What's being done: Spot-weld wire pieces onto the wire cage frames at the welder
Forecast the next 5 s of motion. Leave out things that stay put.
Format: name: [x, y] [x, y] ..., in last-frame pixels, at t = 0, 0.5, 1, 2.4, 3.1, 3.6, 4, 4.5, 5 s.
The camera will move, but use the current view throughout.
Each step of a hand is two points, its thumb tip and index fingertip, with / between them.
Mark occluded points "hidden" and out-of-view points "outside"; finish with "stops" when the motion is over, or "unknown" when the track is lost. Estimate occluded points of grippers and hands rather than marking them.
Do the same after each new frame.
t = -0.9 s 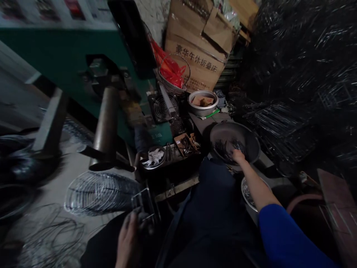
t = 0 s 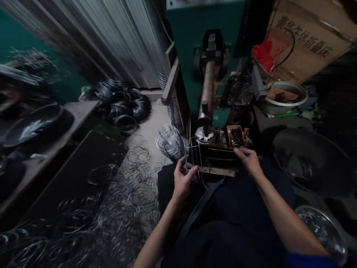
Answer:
wire cage frame: [194, 158] [194, 153] [197, 147] [199, 140] [201, 142] [200, 145] [199, 147] [196, 156] [198, 152]
curved wire piece: [221, 154] [219, 153] [216, 147] [215, 138] [217, 137] hidden hidden hidden hidden
curved wire piece: hidden hidden hidden hidden hidden hidden [313, 164] [219, 154] [219, 151]
left hand: [196, 167]/[188, 157] [195, 159]/[189, 150] [199, 153]/[192, 144] [201, 141]/[194, 135] [201, 140]/[195, 135] unknown
right hand: [235, 149]/[245, 159] [231, 147]/[243, 155] [227, 141]/[240, 147] [227, 133]/[238, 139] [229, 132]/[236, 138] [286, 166]/[290, 167] [322, 160]/[321, 161] [234, 141]/[243, 149] [230, 138]/[238, 145]

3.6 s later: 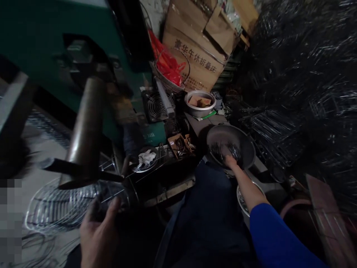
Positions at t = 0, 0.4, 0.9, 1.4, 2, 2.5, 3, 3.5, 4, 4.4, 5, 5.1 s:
wire cage frame: [115, 198] [112, 204] [109, 222] [117, 208] [122, 197] [122, 194] [122, 197] [122, 253] [123, 211] [122, 196] [125, 190] [126, 189]
curved wire piece: hidden [233, 151] [149, 194] [152, 186] [148, 183] [148, 180] [149, 183] hidden hidden hidden hidden hidden
right hand: [222, 158]/[224, 158] [236, 147]/[236, 147] [160, 171]/[175, 173] [158, 166]/[172, 168] [160, 160]/[173, 163] [160, 157]/[171, 160] [161, 159]/[173, 163] [173, 204]/[171, 198] [159, 175]/[173, 176] [153, 167]/[169, 164] [152, 161]/[169, 157] [152, 160]/[169, 157]

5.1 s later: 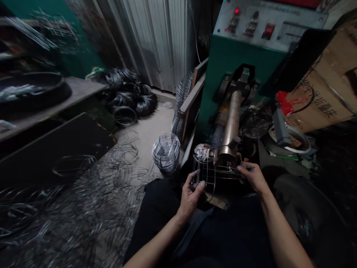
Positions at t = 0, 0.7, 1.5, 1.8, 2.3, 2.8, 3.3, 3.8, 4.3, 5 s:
wire cage frame: [210, 172] [214, 169] [212, 165] [214, 165] [218, 239] [215, 247] [215, 234] [215, 232] [217, 228] [219, 231]
left hand: [203, 182]/[199, 172] [202, 179]/[198, 168] [205, 171]/[200, 162] [205, 169]/[200, 161] [191, 225]/[189, 231] [208, 199]/[210, 199] [208, 180]/[207, 181] [203, 172]/[203, 174] stops
right hand: [237, 166]/[248, 173] [237, 174]/[238, 179] [234, 166]/[237, 172] [234, 165]/[237, 171] [244, 200]/[238, 197] [234, 204]/[228, 198] [229, 184]/[224, 181] [228, 174]/[223, 171] [228, 170]/[223, 169] [227, 170]/[223, 169]

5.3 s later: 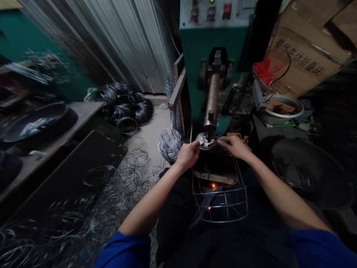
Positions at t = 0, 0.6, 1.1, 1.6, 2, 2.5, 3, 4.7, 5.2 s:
wire cage frame: [219, 186] [229, 186] [223, 175] [206, 165] [202, 161] [200, 156] [198, 152] [208, 196] [209, 197]
small bent wire piece: hidden hidden hidden hidden [221, 154] [214, 148] [212, 144] hidden hidden
left hand: [198, 147]/[200, 150] [196, 182]/[208, 178] [215, 187]/[204, 183] [204, 183]/[194, 182] [201, 179]/[191, 179] [200, 174]/[191, 173] [200, 171]/[190, 170] [198, 195]/[191, 184] [199, 213]/[196, 205]
right hand: [218, 141]/[218, 144] [251, 156]/[249, 162] unknown

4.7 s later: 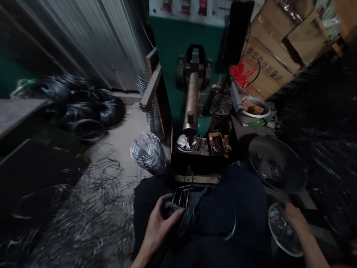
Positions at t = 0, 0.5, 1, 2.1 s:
wire cage frame: [192, 208] [194, 209] [186, 193] [178, 170]
small bent wire piece: hidden hidden [280, 188] [197, 160]
left hand: [181, 211]/[173, 197] [184, 232]/[180, 222] [186, 208]/[181, 202] [173, 177]/[169, 172]
right hand: [277, 207]/[278, 207] [280, 228]/[278, 226] [278, 190]/[279, 189] [201, 165]/[195, 164]

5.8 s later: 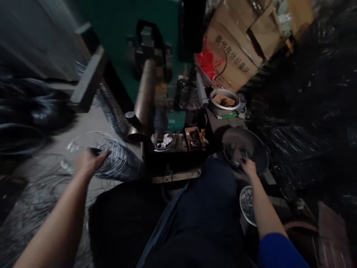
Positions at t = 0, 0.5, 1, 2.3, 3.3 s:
wire cage frame: [89, 151] [115, 166] [146, 183] [143, 171] [146, 155]
curved wire piece: hidden hidden [239, 150] [169, 158] [168, 152]

